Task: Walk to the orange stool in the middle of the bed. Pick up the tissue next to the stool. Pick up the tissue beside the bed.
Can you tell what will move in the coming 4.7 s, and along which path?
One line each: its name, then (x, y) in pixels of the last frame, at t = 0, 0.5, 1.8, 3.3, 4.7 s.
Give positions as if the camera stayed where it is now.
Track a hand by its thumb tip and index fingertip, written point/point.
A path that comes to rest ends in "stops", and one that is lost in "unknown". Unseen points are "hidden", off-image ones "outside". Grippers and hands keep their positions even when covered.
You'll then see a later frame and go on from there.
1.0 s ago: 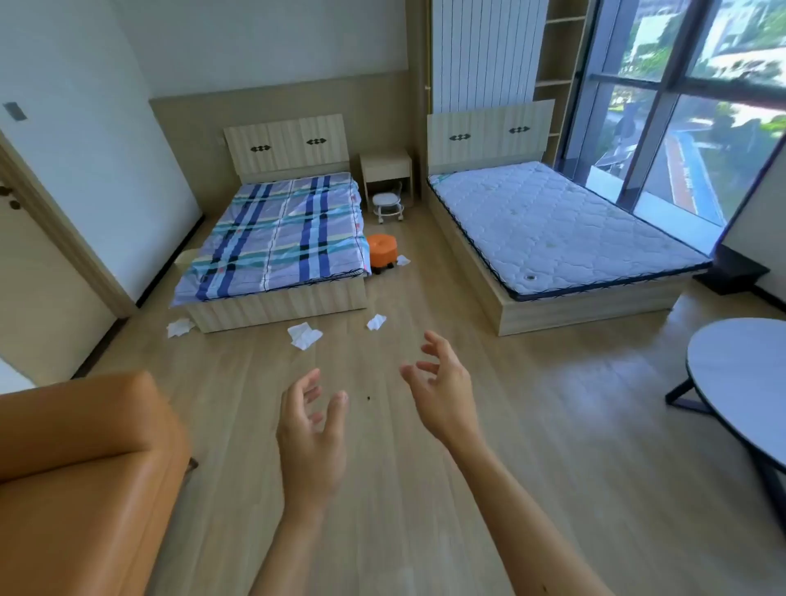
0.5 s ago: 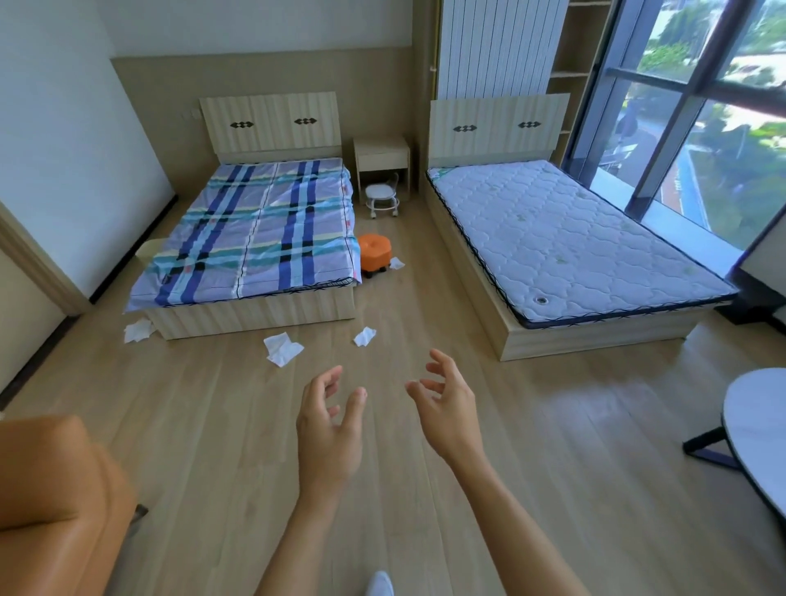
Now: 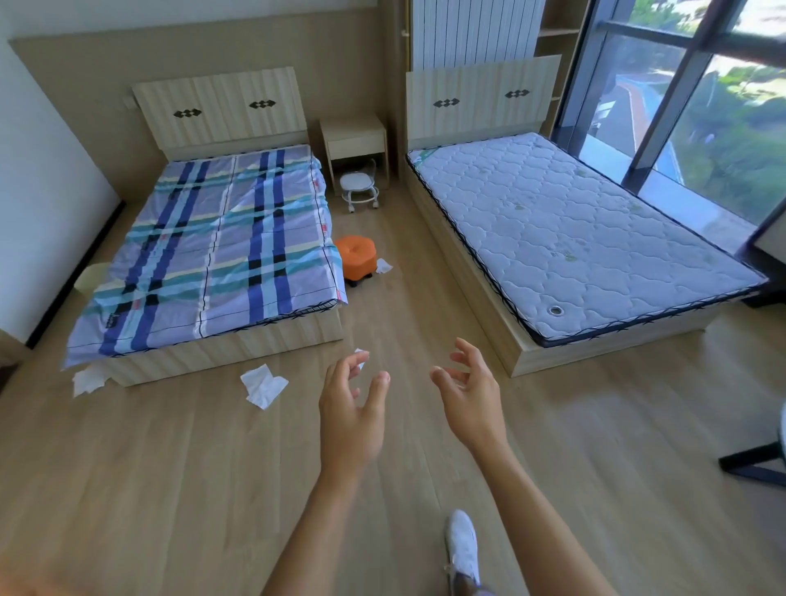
small white tissue: (383, 265) (383, 265) (383, 265) (372, 306) (303, 389)
small white tissue: (360, 359) (360, 359) (360, 359) (360, 359) (302, 374)
left hand: (381, 370)/(372, 352) (391, 219)/(385, 211) (385, 215)/(381, 213) (377, 293)/(365, 288) (310, 367)/(299, 374)
right hand: (434, 367)/(456, 338) (426, 211)/(437, 201) (395, 225)/(395, 224) (371, 292)/(369, 294) (304, 372)/(304, 371)

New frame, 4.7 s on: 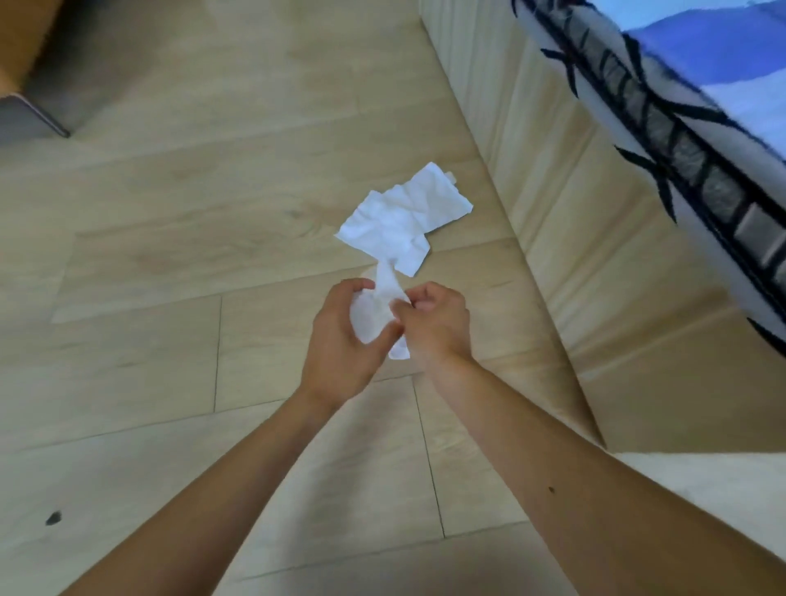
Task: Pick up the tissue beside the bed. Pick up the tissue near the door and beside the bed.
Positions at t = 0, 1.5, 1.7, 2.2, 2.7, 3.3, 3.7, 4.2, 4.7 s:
large crumpled white tissue: (403, 217) hidden hidden hidden outside outside outside outside outside

